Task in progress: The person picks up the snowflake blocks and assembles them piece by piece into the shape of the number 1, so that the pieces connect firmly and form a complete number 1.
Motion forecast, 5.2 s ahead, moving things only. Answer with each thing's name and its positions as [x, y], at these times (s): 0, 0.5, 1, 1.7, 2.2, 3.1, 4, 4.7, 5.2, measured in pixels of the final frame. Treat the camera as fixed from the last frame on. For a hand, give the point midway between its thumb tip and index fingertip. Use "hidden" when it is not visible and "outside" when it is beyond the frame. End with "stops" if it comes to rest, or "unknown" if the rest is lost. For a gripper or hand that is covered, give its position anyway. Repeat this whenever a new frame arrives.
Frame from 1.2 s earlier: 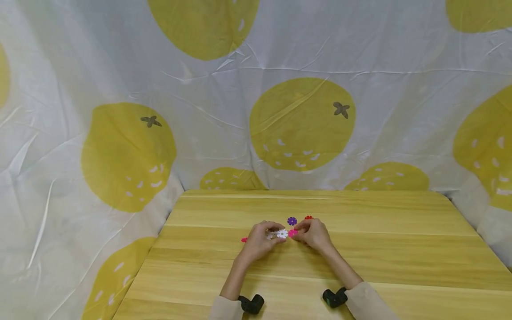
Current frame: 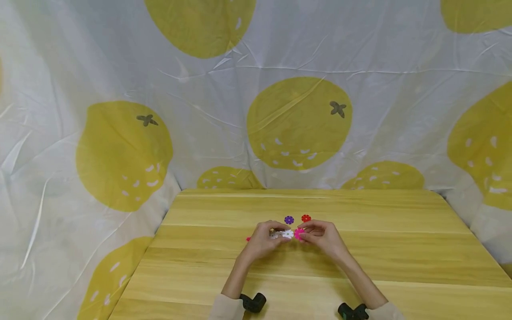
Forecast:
pink snowflake block: [298, 234] [300, 233] [299, 232] [296, 233] [297, 234] [295, 230] [287, 228] stops
right hand: [295, 233] [295, 232] [296, 232] [293, 233] [294, 233] [294, 227] [304, 218] [302, 223] [300, 224]

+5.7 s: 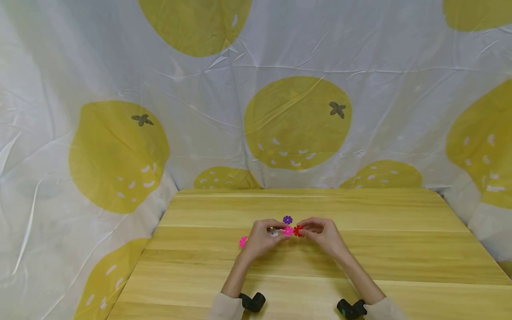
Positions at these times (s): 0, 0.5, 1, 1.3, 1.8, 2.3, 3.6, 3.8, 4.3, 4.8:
pink snowflake block: [288, 231] [288, 233] [289, 234] [288, 233] [288, 232] [286, 231] [282, 227] [281, 227] [277, 227] [276, 228]
red snowflake block: [298, 231] [296, 233] [295, 232] [295, 233] [294, 231] [293, 229] [289, 227] [287, 227] [285, 227] [284, 229]
right hand: [294, 230] [291, 231] [292, 233] [292, 230] [291, 230] [290, 229] [288, 225] [286, 225] [292, 222] [287, 220]

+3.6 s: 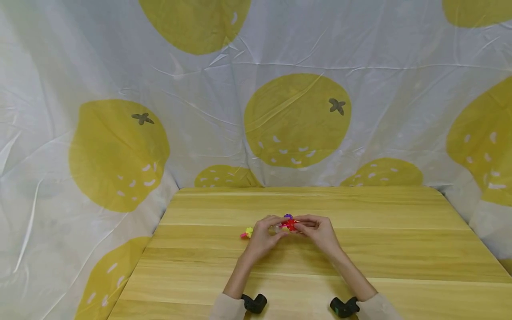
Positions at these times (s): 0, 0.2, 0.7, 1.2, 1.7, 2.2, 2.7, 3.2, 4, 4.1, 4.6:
purple snowflake block: [288, 216] [288, 216] [288, 216] [288, 216] [288, 216] [291, 221] [295, 225] [295, 231] [295, 234] [295, 232] [296, 224]

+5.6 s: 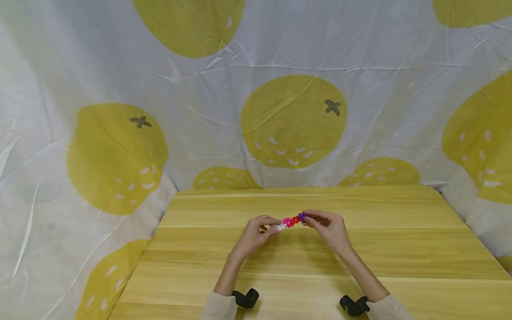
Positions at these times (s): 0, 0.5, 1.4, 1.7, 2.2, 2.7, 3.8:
multicolored snowflake block chain: [277, 228] [277, 226] [290, 229] [293, 228] [295, 230] [295, 230] [295, 237]
pink snowflake block: [288, 222] [287, 216] [290, 208] [292, 208] [296, 209] [295, 210] [294, 220]
red snowflake block: [295, 220] [294, 211] [291, 201] [293, 200] [295, 202] [294, 203] [293, 215]
purple snowflake block: [302, 217] [300, 207] [293, 192] [294, 192] [296, 194] [294, 195] [293, 208]
left hand: [277, 228] [278, 224] [283, 216] [285, 220] [291, 223] [291, 224] [289, 232]
right hand: [300, 216] [300, 214] [286, 222] [289, 222] [291, 222] [292, 225] [291, 232]

